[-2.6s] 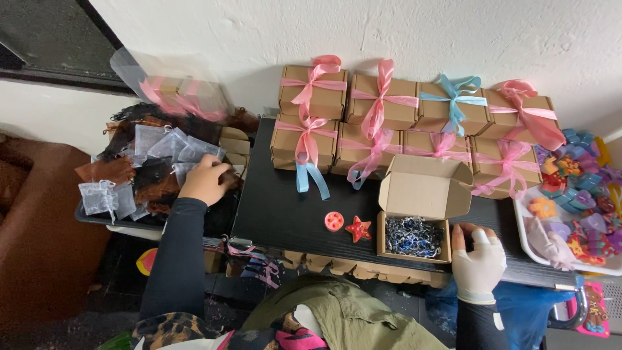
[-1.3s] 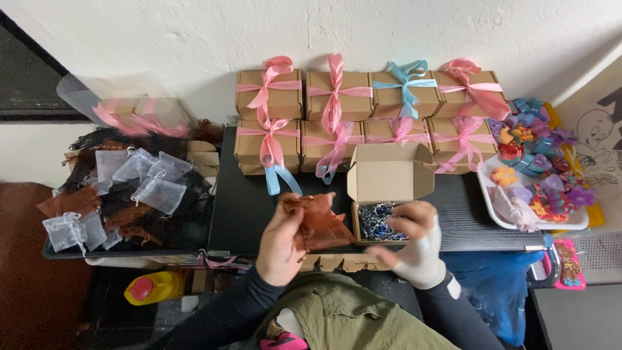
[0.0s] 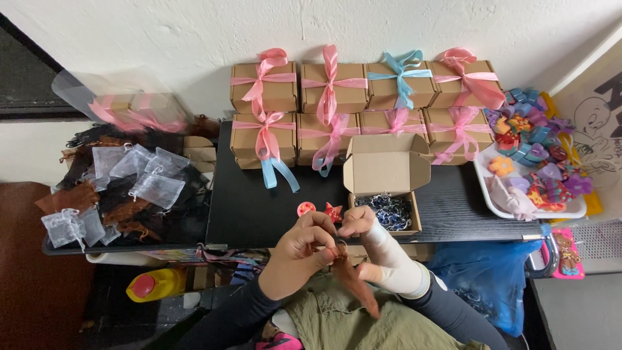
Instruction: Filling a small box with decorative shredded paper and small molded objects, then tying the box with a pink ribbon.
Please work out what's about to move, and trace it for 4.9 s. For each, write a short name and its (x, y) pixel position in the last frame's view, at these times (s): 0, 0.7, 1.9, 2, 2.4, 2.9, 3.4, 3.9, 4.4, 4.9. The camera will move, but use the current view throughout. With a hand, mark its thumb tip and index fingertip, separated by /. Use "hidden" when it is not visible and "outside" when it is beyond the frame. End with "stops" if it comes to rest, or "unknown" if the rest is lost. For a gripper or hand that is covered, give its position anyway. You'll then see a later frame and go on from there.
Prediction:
red molded star: (332, 212) (332, 212) (332, 212) (332, 212) (330, 213) (328, 215) (338, 217) (345, 241) (338, 244) (327, 235)
brown organza pouch: (352, 279) (321, 287) (289, 239) (273, 236) (278, 235) (294, 235) (305, 236) (325, 249) (329, 247) (322, 240)
left hand: (334, 255)/(331, 254) (333, 248)/(329, 251) (305, 249)/(302, 236) (287, 240)/(283, 226) (288, 237)/(284, 224) (304, 241)/(294, 222) (310, 245)/(299, 216) (328, 261)/(330, 227) (332, 264)/(335, 224) (342, 254)/(336, 218)
right hand: (368, 265)/(349, 236) (348, 291)/(359, 282) (322, 232)/(323, 206) (319, 237)/(319, 202) (330, 223)/(318, 196) (328, 226)/(328, 194) (343, 231)/(349, 201) (354, 258)/(356, 221) (340, 275)/(347, 235) (330, 269)/(341, 245)

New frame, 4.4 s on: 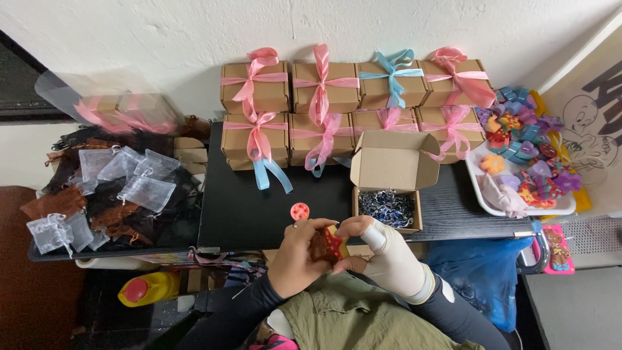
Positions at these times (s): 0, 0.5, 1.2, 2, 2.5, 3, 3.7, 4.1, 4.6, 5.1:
red molded star: (332, 244) (322, 236) (327, 234) (338, 258) (329, 253) (323, 245) (397, 213) (404, 212) (388, 214) (393, 214)
brown organza pouch: (324, 247) (316, 240) (324, 239) (339, 257) (334, 249) (327, 245) (411, 207) (414, 205) (397, 206) (408, 200)
left hand: (327, 265)/(329, 224) (337, 255)/(330, 218) (347, 255)/(338, 222) (329, 233)/(351, 235) (326, 222)/(344, 230) (309, 208)/(320, 220) (347, 222)/(345, 220) (373, 227)/(377, 220) (348, 230)/(362, 221) (394, 223)/(397, 206)
right hand: (335, 276)/(341, 235) (325, 269)/(335, 245) (342, 244)/(342, 234) (350, 251)/(358, 247) (353, 253)/(348, 249) (359, 268)/(371, 265) (413, 212)/(404, 201) (412, 203)/(410, 196) (390, 208)/(393, 193) (404, 221)/(408, 213)

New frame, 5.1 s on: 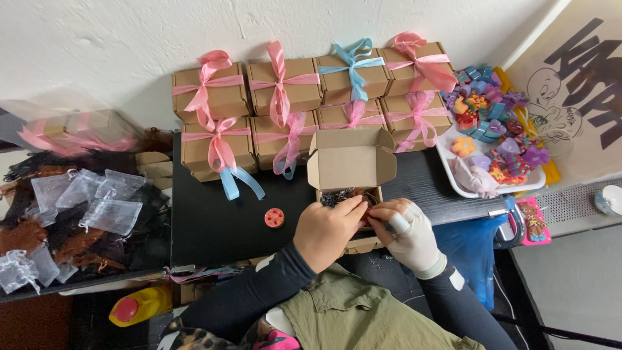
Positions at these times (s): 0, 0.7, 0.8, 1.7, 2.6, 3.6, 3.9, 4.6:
round pink molded piece: (274, 218) (274, 218) (274, 218) (274, 216) (332, 257) (329, 251) (341, 234) (335, 270)
brown organza pouch: (365, 206) (372, 210) (372, 211) (329, 211) stops
brown organza pouch: hidden hidden hidden hidden (287, 230) (302, 247) (300, 226) (295, 282)
left hand: (363, 223)/(364, 205) (363, 219)/(368, 203) (365, 221)/(370, 200) (282, 227)/(270, 206) (236, 230)/(271, 188) (303, 250)/(304, 207) (297, 232)/(290, 208) (269, 249)/(308, 251)
right hand: (374, 219)/(376, 211) (366, 237)/(368, 223) (367, 234)/(368, 223) (384, 222)/(383, 219) (335, 279)/(318, 247) (334, 268)/(317, 240) (339, 254)/(329, 221) (346, 293)/(319, 264)

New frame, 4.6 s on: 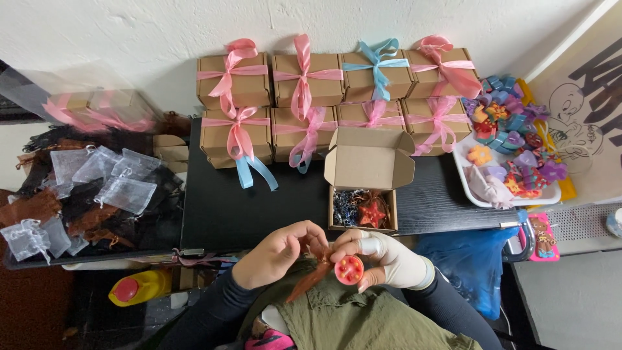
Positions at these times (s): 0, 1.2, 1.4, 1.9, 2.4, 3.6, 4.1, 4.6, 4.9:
round pink molded piece: (349, 269) (360, 239) (345, 236) (325, 237) (321, 259) (336, 238) (362, 208) (342, 220) (343, 221)
brown organza pouch: (311, 277) (327, 233) (325, 238) (323, 238) (330, 254) (339, 239) (367, 205) (344, 215) (346, 216)
left hand: (290, 241)/(325, 248) (330, 247)/(326, 212) (336, 250)/(327, 224) (346, 255)/(327, 228) (319, 234)/(327, 239) (323, 209)/(326, 213) (346, 232)/(342, 228) (336, 241)/(333, 235) (323, 216)/(318, 208)
right hand: (362, 293)/(335, 262) (360, 263)/(359, 219) (342, 259)/(358, 229) (331, 273)/(340, 239) (349, 266)/(357, 257) (330, 256)/(332, 237) (375, 195)/(369, 189) (346, 207)/(345, 198) (359, 207)/(361, 197)

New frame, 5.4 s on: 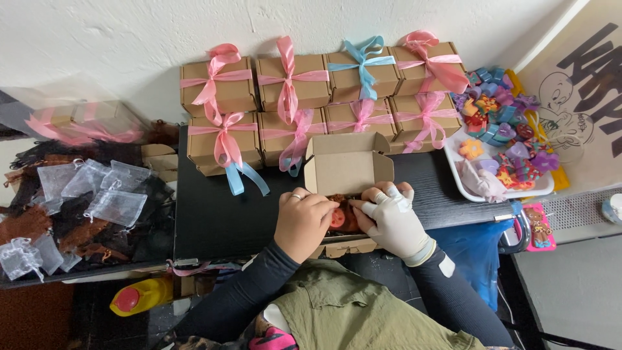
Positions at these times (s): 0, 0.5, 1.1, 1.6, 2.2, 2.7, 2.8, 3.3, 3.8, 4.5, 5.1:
small cardboard box with hinged lid: (348, 196) (348, 196) (348, 196) (348, 196) (348, 196) (348, 196) (348, 196) (346, 202) (324, 226) (324, 226) (316, 235)
left hand: (331, 210)/(334, 207) (339, 231)/(333, 211) (324, 230)/(300, 196) (329, 242)/(318, 212) (307, 235)/(299, 204) (298, 234)/(304, 203) (300, 226)/(296, 199) (334, 242)/(288, 179) (303, 236)/(295, 204) (311, 246)/(283, 198) (294, 246)/(293, 229)
right hand: (360, 216)/(353, 201) (345, 226)/(349, 215) (403, 193)/(400, 173) (325, 247)/(331, 211) (310, 250)/(324, 209) (310, 259)/(324, 225) (313, 260)/(330, 229) (391, 205)/(387, 170) (346, 263)/(358, 195) (351, 224)/(356, 185) (343, 251)/(340, 220)

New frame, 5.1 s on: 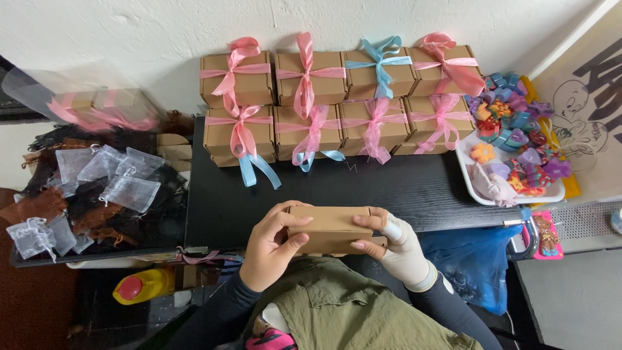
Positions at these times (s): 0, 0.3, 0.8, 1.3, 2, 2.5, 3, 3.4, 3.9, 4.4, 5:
small cardboard box with hinged lid: (330, 229) (325, 214) (335, 200) (341, 194) stops
pink ribbon: (192, 259) (192, 259) (192, 259) (189, 263) (183, 265) (178, 261) (184, 269) (187, 269) (190, 274) (179, 271) (165, 273)
left hand: (309, 239)/(308, 222) (306, 235)/(321, 222) (271, 238)/(268, 230) (191, 260)/(179, 268) (169, 258)/(158, 267) (162, 254)/(158, 253) (167, 251)/(171, 243) (173, 251)/(173, 244) (184, 257)/(172, 250) (160, 258)/(161, 247) (161, 285)/(130, 277)
right hand: (355, 248)/(354, 216) (354, 237)/(340, 215) (338, 230)/(337, 208) (346, 215)/(350, 200) stops

